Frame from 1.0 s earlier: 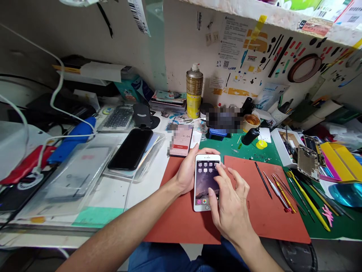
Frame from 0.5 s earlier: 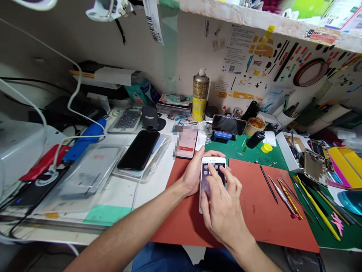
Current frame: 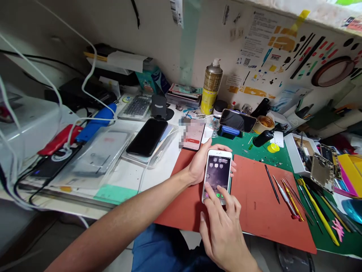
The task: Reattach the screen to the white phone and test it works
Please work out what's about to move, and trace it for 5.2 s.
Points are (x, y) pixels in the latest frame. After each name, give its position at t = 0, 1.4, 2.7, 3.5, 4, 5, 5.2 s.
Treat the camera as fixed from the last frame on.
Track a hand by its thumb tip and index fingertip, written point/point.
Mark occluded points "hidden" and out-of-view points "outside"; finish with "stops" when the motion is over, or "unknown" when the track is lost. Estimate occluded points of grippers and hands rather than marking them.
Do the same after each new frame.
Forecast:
right hand: (205, 215)/(201, 201) (210, 191)/(207, 177) (220, 190)/(219, 179) (233, 185)/(230, 175) (219, 220)/(213, 208) (211, 226)/(207, 213) (210, 225)/(208, 209)

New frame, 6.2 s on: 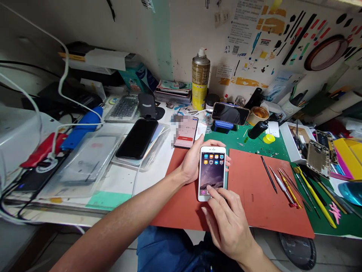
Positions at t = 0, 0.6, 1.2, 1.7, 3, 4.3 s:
white smartphone: (212, 174) (212, 173) (211, 174) (212, 173) (194, 195) (195, 200)
left hand: (206, 132)/(224, 147) (206, 133)/(223, 147) (204, 133)/(223, 147) (205, 133)/(224, 147) (175, 162)/(193, 162) (176, 162)/(196, 164)
right hand: (209, 210)/(204, 200) (214, 187)/(217, 176) (239, 187)/(242, 187) (241, 186)/(250, 178) (237, 223)/(235, 223) (206, 219)/(202, 206)

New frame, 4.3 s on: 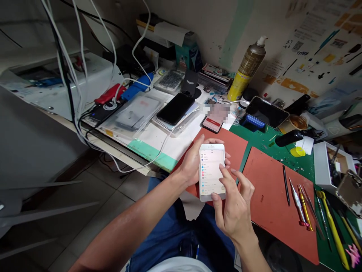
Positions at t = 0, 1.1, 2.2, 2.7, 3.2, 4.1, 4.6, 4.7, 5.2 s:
right hand: (217, 193)/(218, 180) (204, 199)/(226, 189) (224, 192)/(229, 188) unknown

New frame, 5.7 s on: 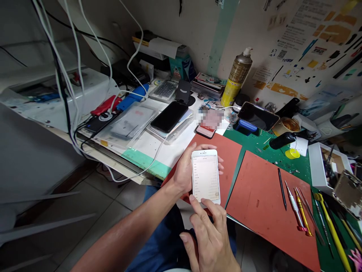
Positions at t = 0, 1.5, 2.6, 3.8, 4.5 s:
right hand: (189, 232)/(189, 220) (202, 222)/(200, 213) (214, 228)/(212, 217) (216, 225)/(212, 225) (199, 209)/(214, 202)

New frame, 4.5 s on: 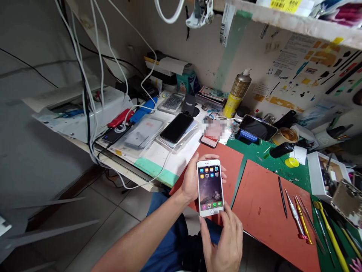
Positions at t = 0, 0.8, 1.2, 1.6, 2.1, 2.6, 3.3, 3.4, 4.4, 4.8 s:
white smartphone: (210, 187) (214, 185) (216, 183) (221, 184) (214, 185) (220, 187) (220, 189) (220, 188) (222, 189) (222, 185)
left hand: (201, 152)/(217, 158) (197, 152)/(208, 154) (224, 181)/(211, 162) (197, 156)/(207, 151) (220, 173)/(205, 157) (223, 178)/(203, 159) (231, 187)/(208, 170) (231, 187)/(208, 171) (235, 189)/(211, 172) (204, 163)/(208, 159)
right hand: (205, 215)/(219, 209) (218, 223)/(237, 208) (221, 223)/(234, 213) (225, 221)/(250, 208) (236, 220)/(246, 198) (247, 215)/(242, 208) (249, 218)/(244, 212) (249, 219)/(244, 211) (251, 222)/(246, 214) (236, 218)/(243, 200)

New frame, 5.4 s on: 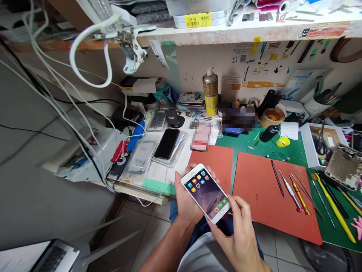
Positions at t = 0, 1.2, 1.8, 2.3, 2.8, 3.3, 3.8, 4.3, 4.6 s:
white smartphone: (206, 193) (211, 187) (213, 189) (212, 191) (212, 181) (223, 202) (217, 211) (217, 209) (217, 203)
left hand: (181, 168)/(196, 169) (187, 176)/(206, 169) (191, 182)/(211, 173) (188, 185)/(209, 174) unknown
right hand: (215, 219)/(228, 196) (218, 205)/(223, 185) (220, 205)/(223, 185) (219, 206)/(220, 186) (216, 209)/(227, 180) (232, 187)/(232, 188) (226, 206)/(220, 204) (227, 204)/(222, 203) (231, 198)/(226, 198)

